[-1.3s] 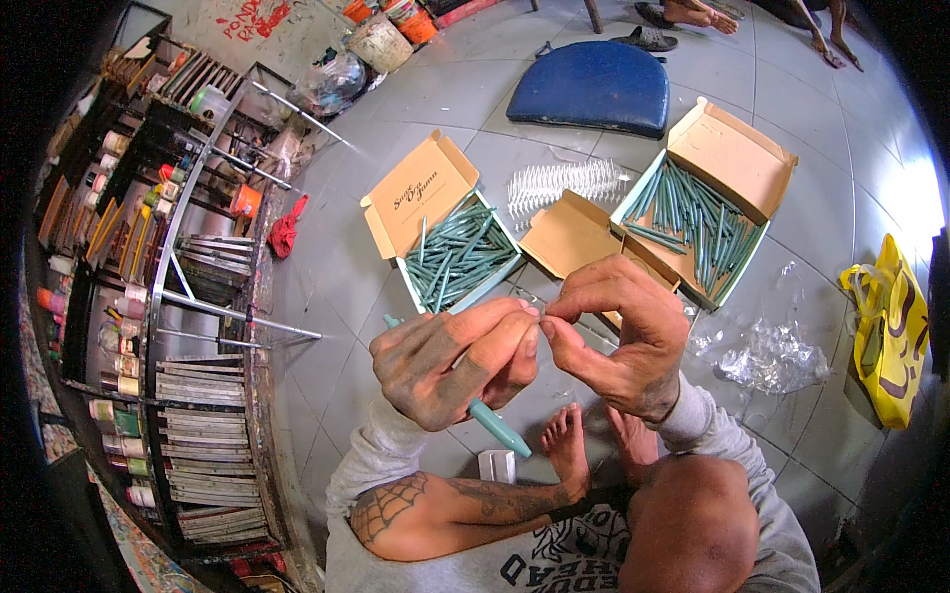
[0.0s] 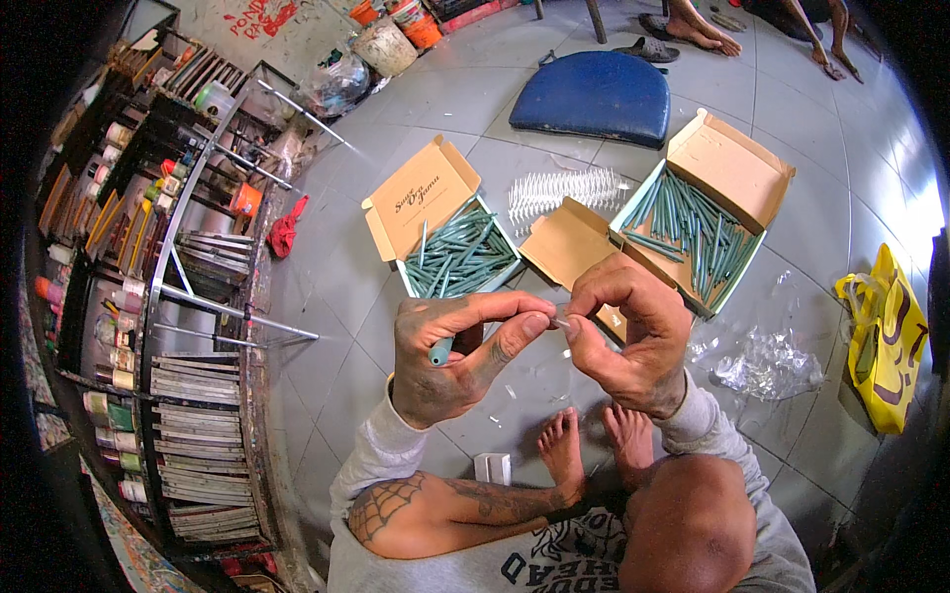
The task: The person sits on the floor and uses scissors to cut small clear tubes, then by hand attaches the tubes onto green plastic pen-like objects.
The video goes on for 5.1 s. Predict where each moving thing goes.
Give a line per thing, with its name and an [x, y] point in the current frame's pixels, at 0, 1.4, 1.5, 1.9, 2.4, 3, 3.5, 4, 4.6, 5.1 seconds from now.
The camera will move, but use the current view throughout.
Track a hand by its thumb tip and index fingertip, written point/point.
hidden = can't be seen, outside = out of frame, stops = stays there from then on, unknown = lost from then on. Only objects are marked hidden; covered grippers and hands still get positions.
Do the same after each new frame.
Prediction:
green plastic pen: [442, 348] [440, 300] [462, 308] [456, 313] [443, 316] [461, 289] [471, 284] [434, 324] [430, 324] [447, 322]
small clear plastic piece: [560, 322] [595, 266] [587, 273] [574, 233] hidden hidden hidden [527, 295] [507, 298] [524, 317]
left hand: [533, 322]/[532, 310] [447, 246]/[481, 258] [469, 250]/[500, 268] [451, 271]/[480, 275] [422, 277]/[453, 266] [408, 276]/[412, 253] [437, 273]/[434, 250] [508, 314]/[494, 294] [489, 301]/[493, 299] [510, 326]/[515, 320]
right hand: [571, 323]/[582, 313] [611, 269]/[611, 266] [605, 278]/[604, 272] [554, 311]/[586, 241] [507, 340]/[539, 263] [550, 322]/[571, 264] [556, 299]/[552, 295] [554, 306]/[543, 297] [558, 298]/[564, 289] [544, 308]/[545, 288]

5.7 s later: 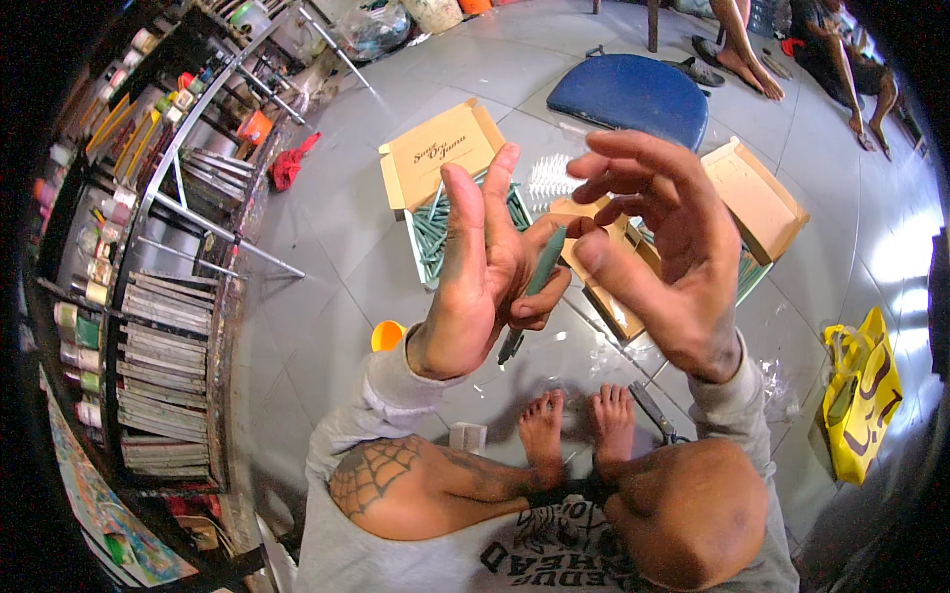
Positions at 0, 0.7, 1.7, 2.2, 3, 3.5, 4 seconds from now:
green plastic pen: [534, 285] [618, 241] [596, 219] [596, 221] [601, 220] stops
left hand: [435, 170]/[514, 164] [573, 274]/[609, 257] [561, 247]/[581, 229] [565, 246]/[583, 222] [574, 248]/[587, 217] [574, 244]/[589, 215] [578, 243]/[598, 212]
right hand: [589, 240]/[606, 143] [704, 198]/[738, 145] [642, 231]/[633, 218] [641, 231]/[635, 217] stops

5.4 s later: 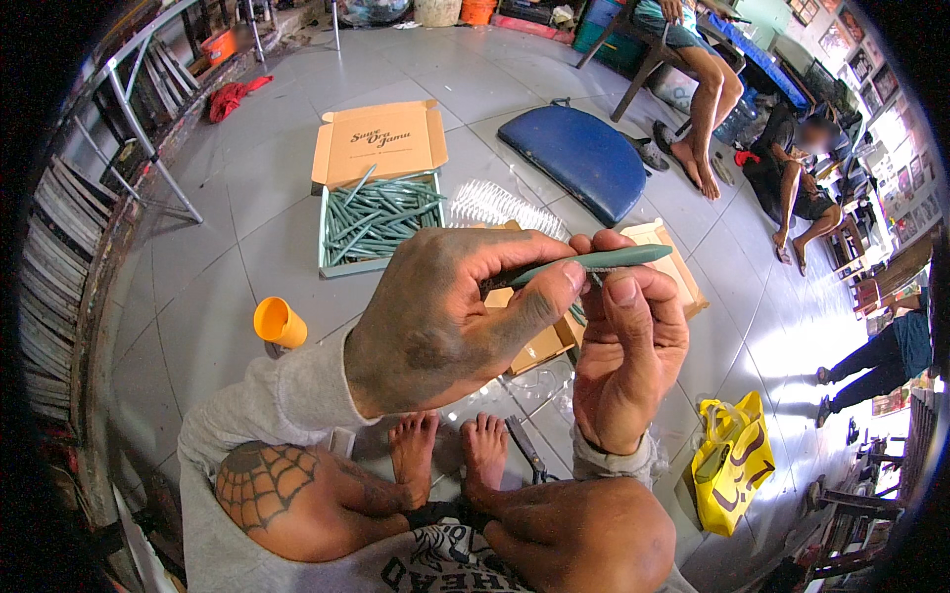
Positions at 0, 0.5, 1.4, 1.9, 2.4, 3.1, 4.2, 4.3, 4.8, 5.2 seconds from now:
green plastic pen: [586, 262] [583, 258] [570, 263] [573, 271] [578, 268] [564, 288] [577, 285] [577, 287] [566, 314] [493, 294]
left hand: [561, 280]/[563, 261] [563, 279]/[558, 261] [547, 272]/[558, 257] [551, 278]/[572, 262] [549, 278]/[568, 286] [537, 298]/[565, 284] [550, 300]/[574, 287] [547, 301]/[571, 288] [509, 286]/[544, 250] [537, 292]/[546, 271]
right hand: [618, 288]/[618, 273] [617, 283]/[626, 266] [613, 250]/[618, 229] [613, 254]/[626, 231] [606, 288]/[694, 211] [596, 313]/[605, 290] [628, 272]/[648, 281] [634, 269]/[651, 278] [678, 310]/[639, 301] [506, 337]/[508, 361]

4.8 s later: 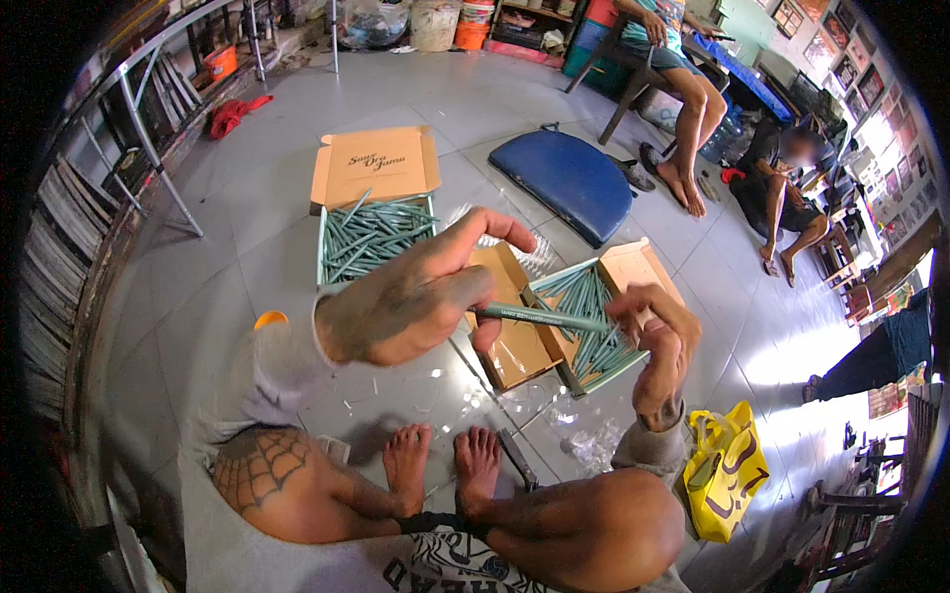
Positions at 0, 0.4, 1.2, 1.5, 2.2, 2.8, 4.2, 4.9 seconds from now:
green plastic pen: [546, 317] [481, 300] [431, 385] [425, 388] [427, 385] [436, 373] [461, 311] [479, 309]
black scissors: [520, 463] [520, 463] [520, 463] [520, 463] [520, 463] [520, 463] [526, 473] [558, 426]
clear plastic strip: hidden hidden hidden hidden hidden [490, 342] [522, 343] [535, 334]
left hand: [494, 290]/[526, 261] [519, 296]/[528, 280] [450, 342]/[449, 376] [440, 356]/[439, 385] [441, 347]/[452, 374] [465, 334]/[484, 359] [506, 358]/[504, 352] [518, 343]/[514, 347]
right hand: [650, 312]/[615, 306] [492, 337]/[496, 362] [440, 439]/[434, 437] [440, 436]/[438, 433] [430, 470]/[428, 459] [524, 344]/[505, 345] [469, 449]/[469, 441] [499, 473]/[519, 429]

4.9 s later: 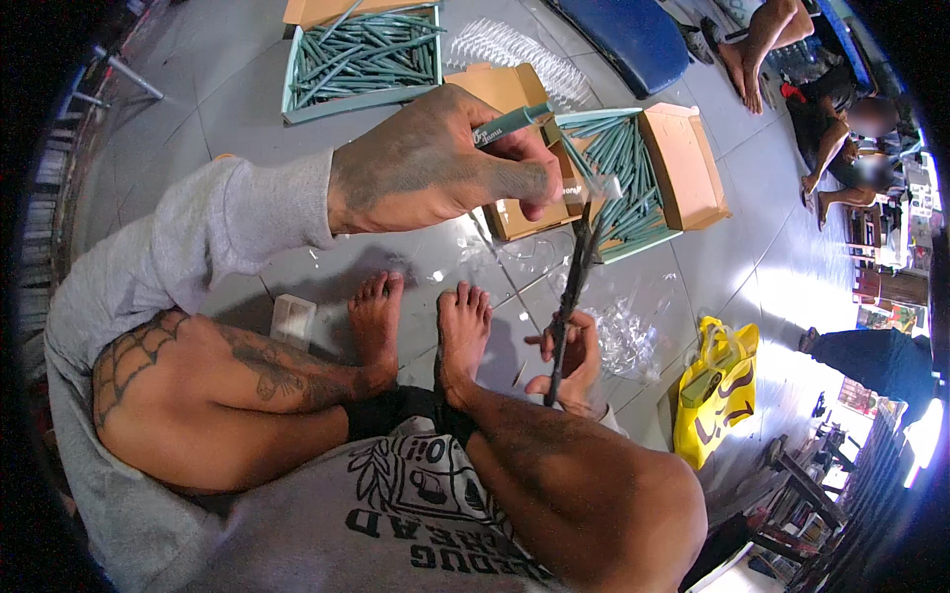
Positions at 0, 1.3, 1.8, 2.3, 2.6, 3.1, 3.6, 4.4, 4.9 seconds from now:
green plastic pen: [502, 129] [486, 118] [490, 118] [488, 122] [495, 123] [498, 129] [501, 186] [518, 199] [438, 203]
black scissors: [570, 304] [548, 268] [550, 271] [546, 274] [551, 275] [549, 280] [523, 362] [522, 350] [522, 350]
clear plastic strip: [591, 188] [548, 178] [551, 181] [547, 185] [554, 189] [554, 195] [553, 248] [527, 215] [466, 214]
left hand: [563, 197]/[548, 200] [546, 185]/[526, 188] [542, 189]/[525, 194] [544, 194]/[515, 204] [549, 196]/[529, 202] [548, 206]/[535, 207] [543, 247]/[525, 247] [545, 232]/[509, 224] [469, 218]/[454, 219]
right hand: [490, 355]/[523, 300] [545, 381]/[548, 292] [542, 387]/[553, 300] [541, 384]/[554, 303] [545, 381]/[554, 299] [539, 386]/[558, 309] [454, 311]/[460, 293] [549, 207]/[521, 221] [476, 202]/[471, 219]

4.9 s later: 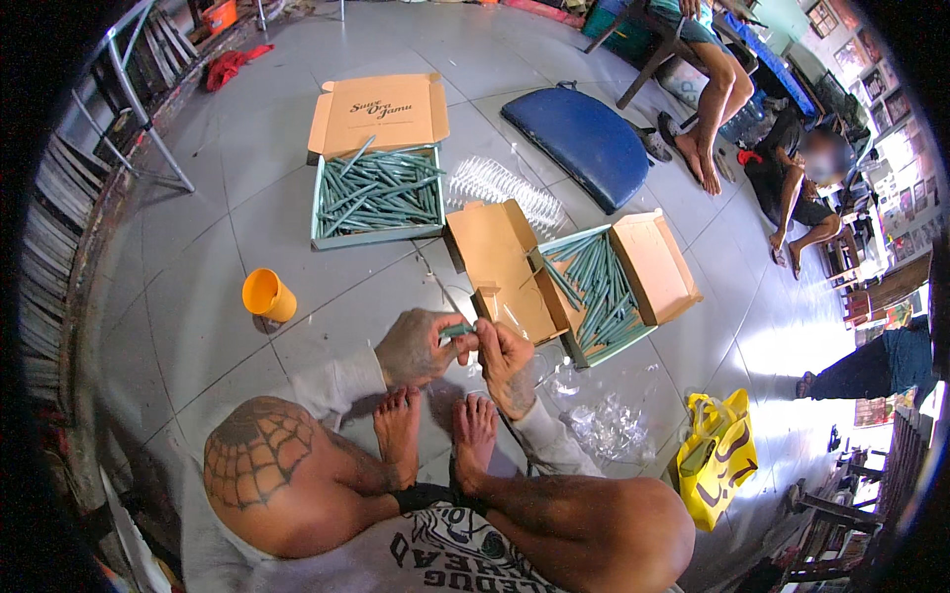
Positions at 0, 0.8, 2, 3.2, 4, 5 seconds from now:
green plastic pen: [454, 331] [447, 296] [430, 299] [453, 320] [452, 324] [451, 329]
clear plastic strip: [475, 338] [486, 312] [478, 322] [494, 353] [495, 361] [496, 361]
left hand: [479, 341]/[466, 342] [473, 310]/[465, 295] [466, 323]/[468, 318] [476, 350]/[477, 337] [477, 360]/[478, 342] [475, 358]/[480, 340]
right hand: [482, 328]/[478, 341] [515, 304]/[500, 294] [493, 331]/[485, 322] [503, 353]/[503, 343] [507, 361]/[504, 349] [510, 364]/[503, 349]

